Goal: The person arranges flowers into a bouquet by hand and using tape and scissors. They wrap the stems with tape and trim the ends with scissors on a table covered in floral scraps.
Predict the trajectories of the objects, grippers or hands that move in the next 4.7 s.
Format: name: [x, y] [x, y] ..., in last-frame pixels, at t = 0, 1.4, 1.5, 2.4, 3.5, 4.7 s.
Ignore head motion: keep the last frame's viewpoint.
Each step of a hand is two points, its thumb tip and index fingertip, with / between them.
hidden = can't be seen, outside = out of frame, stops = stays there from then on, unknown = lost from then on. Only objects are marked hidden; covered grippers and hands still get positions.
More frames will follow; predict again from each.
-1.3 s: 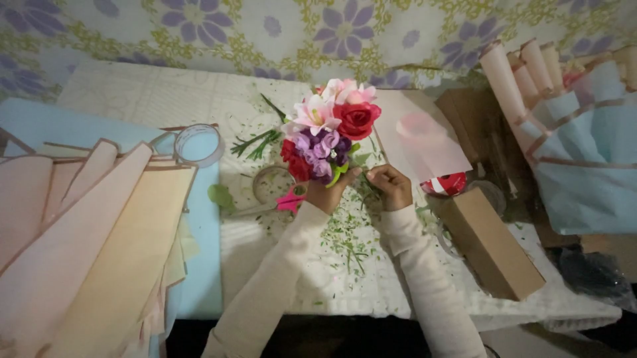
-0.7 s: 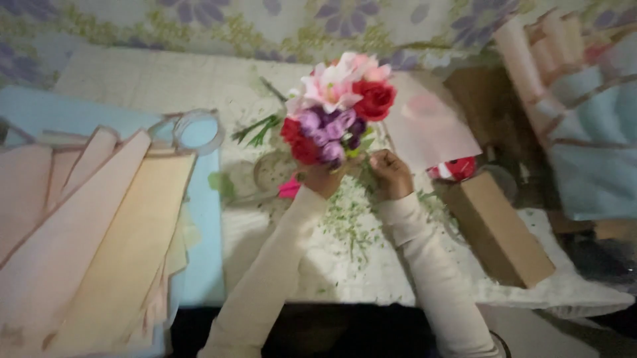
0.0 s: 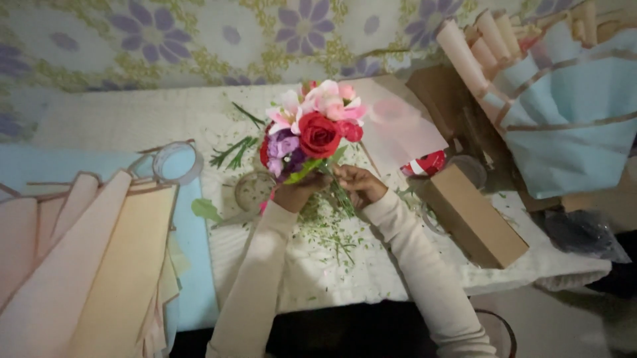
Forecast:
bouquet of red, pink and purple flowers: [312, 136] [308, 111] [313, 110] [331, 123] [340, 114] [340, 114]
cream masking tape roll: [255, 191] [255, 191] [255, 191] hidden [309, 148] [359, 160]
pink-handled scissors: [259, 211] [259, 211] [259, 211] [259, 211] [334, 182] [377, 172]
left hand: [325, 194]/[316, 161] [330, 156]/[328, 156] [323, 154]/[329, 151] [262, 156]/[253, 151] [310, 161]/[308, 130] [347, 164]/[359, 152]
right hand: [336, 181]/[341, 176] [338, 182]/[327, 170] [334, 189]/[330, 168] [355, 171]/[358, 163] [353, 178]/[339, 168] [385, 143]/[363, 150]

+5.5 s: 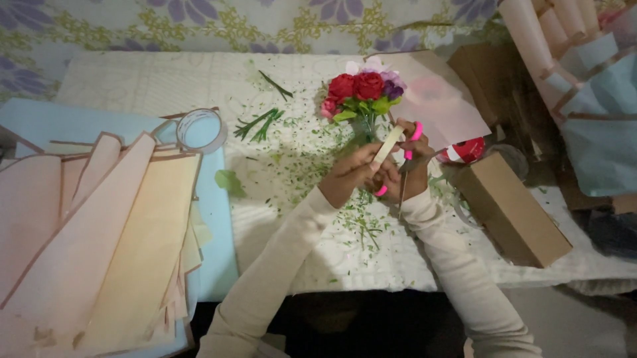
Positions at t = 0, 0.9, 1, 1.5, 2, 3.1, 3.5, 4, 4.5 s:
cream masking tape roll: [387, 148] [384, 156] [383, 156] [389, 153] [392, 156] [386, 160] stops
pink-handled scissors: [405, 167] [396, 175] [396, 176] [406, 174] [413, 173] [407, 173] [406, 174] [405, 167] [401, 169]
left hand: [377, 161]/[396, 148] [367, 163]/[383, 170] [368, 164]/[383, 170] [379, 160]/[398, 160] [378, 167]/[394, 151] [370, 159]/[377, 156] stops
right hand: [374, 170]/[404, 147] [363, 185]/[397, 158] [362, 185]/[397, 156] [363, 171]/[403, 158] [373, 168]/[409, 143] [364, 188]/[406, 158] [361, 189]/[405, 158] stops

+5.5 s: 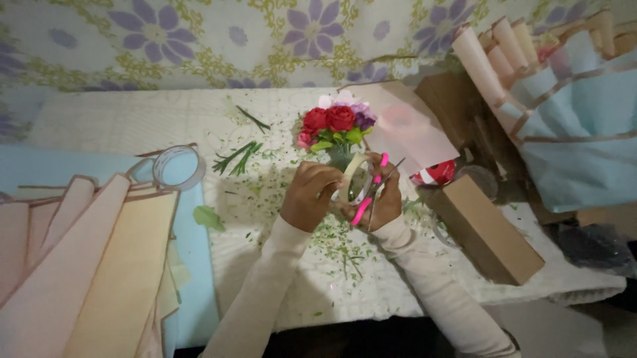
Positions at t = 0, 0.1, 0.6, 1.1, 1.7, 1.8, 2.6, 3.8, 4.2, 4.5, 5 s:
cream masking tape roll: [357, 179] [359, 178] [363, 183] [364, 183] [365, 186] [370, 184] [372, 182] [365, 182] [367, 177] [366, 177] [362, 178]
pink-handled scissors: [375, 189] [375, 188] [379, 195] [386, 196] [385, 200] [389, 200] [392, 201] [384, 199] [386, 191] [384, 192] [379, 193]
left hand: [342, 181]/[343, 179] [342, 179]/[344, 176] [349, 185]/[354, 186] [346, 184]/[355, 180] [361, 189]/[361, 189] [360, 185]/[359, 185] [347, 185]/[356, 182] [336, 180]/[351, 177] [352, 186]/[351, 172] [352, 185]/[351, 175] [352, 187]/[347, 188]
right hand: [335, 207]/[373, 165] [351, 194]/[376, 159] [353, 204]/[382, 177] [337, 209]/[387, 173] [340, 205]/[380, 175] [341, 208]/[386, 179] [343, 214]/[387, 183] [339, 208]/[379, 175] [416, 167]/[392, 161] [396, 162]/[387, 158] [388, 171]/[384, 168]

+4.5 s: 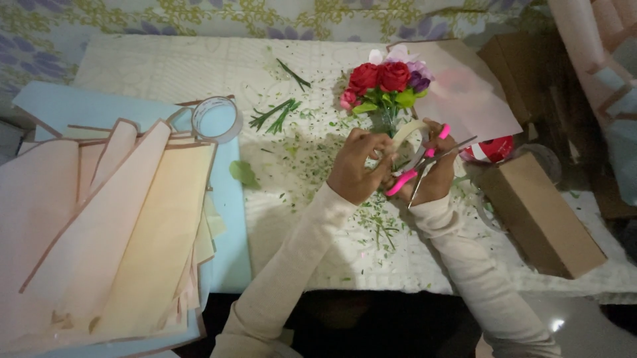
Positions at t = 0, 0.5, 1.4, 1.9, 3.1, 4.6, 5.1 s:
left hand: [392, 152]/[393, 142] [392, 155]/[387, 155] [395, 156]/[389, 148] [400, 152]/[389, 158] [399, 152]/[395, 142] [386, 142]/[383, 144] [387, 144]/[390, 153]
right hand: [443, 132]/[433, 128] [434, 141]/[430, 138] [427, 146]/[429, 140] [433, 135]/[427, 126] [422, 141]/[422, 135] [371, 176]/[421, 147] [413, 148]/[416, 133]

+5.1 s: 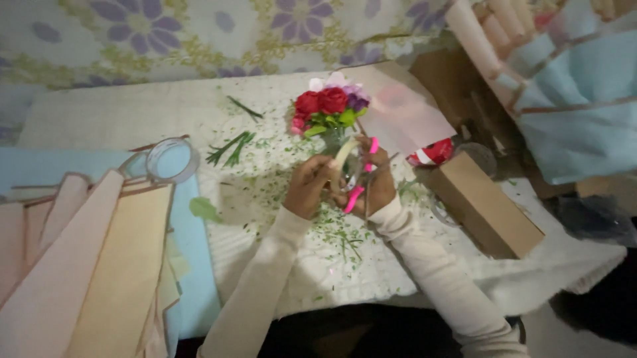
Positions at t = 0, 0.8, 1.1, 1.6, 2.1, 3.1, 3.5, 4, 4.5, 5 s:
pink-handled scissors: [367, 178] [366, 180] [367, 179] [372, 177] [375, 183] [373, 188] [372, 188] [371, 180] [378, 186] [379, 190]
left hand: [335, 162]/[341, 170] [334, 171]/[337, 174] [336, 165]/[341, 174] [337, 167]/[331, 155] [338, 175]/[340, 169] [335, 176]/[337, 173] [342, 173]/[346, 177] [340, 174]/[345, 162] [335, 181]/[339, 171] [339, 180]/[341, 179]
right hand: [356, 162]/[359, 148] [347, 166]/[360, 149] [330, 190]/[360, 164] [374, 152]/[363, 143] [344, 188]/[365, 162] [325, 204]/[359, 169] [327, 202]/[369, 167] [362, 145]/[361, 148] [376, 163]/[368, 146] [340, 192]/[372, 171]

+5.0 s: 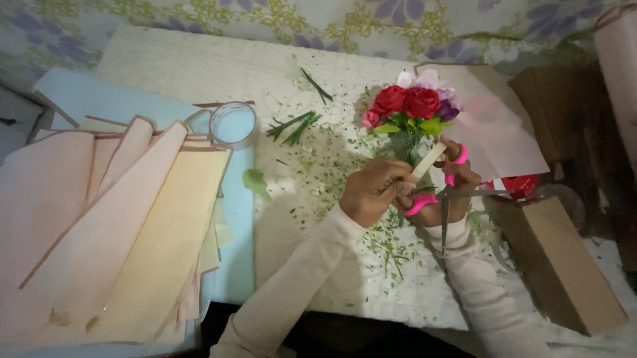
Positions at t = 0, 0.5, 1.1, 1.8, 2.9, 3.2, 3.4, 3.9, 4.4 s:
pink-handled scissors: [445, 194] [446, 185] [442, 188] [444, 189] [444, 188] [436, 185] [437, 183] [437, 190] [439, 185]
left hand: [409, 174]/[413, 174] [404, 170]/[416, 174] [413, 165]/[418, 180] [417, 168]/[427, 180] [414, 178]/[418, 168] [413, 169]/[408, 165] [412, 168]/[405, 174] [414, 161]/[417, 171] [414, 173]/[430, 178]
right hand: [399, 185]/[441, 172] [383, 182]/[447, 160] [390, 177]/[440, 166] [394, 180]/[445, 168] [392, 172]/[444, 165] [396, 171]/[436, 163] [396, 172]/[434, 164] [406, 163]/[437, 161] [430, 160]/[434, 154]

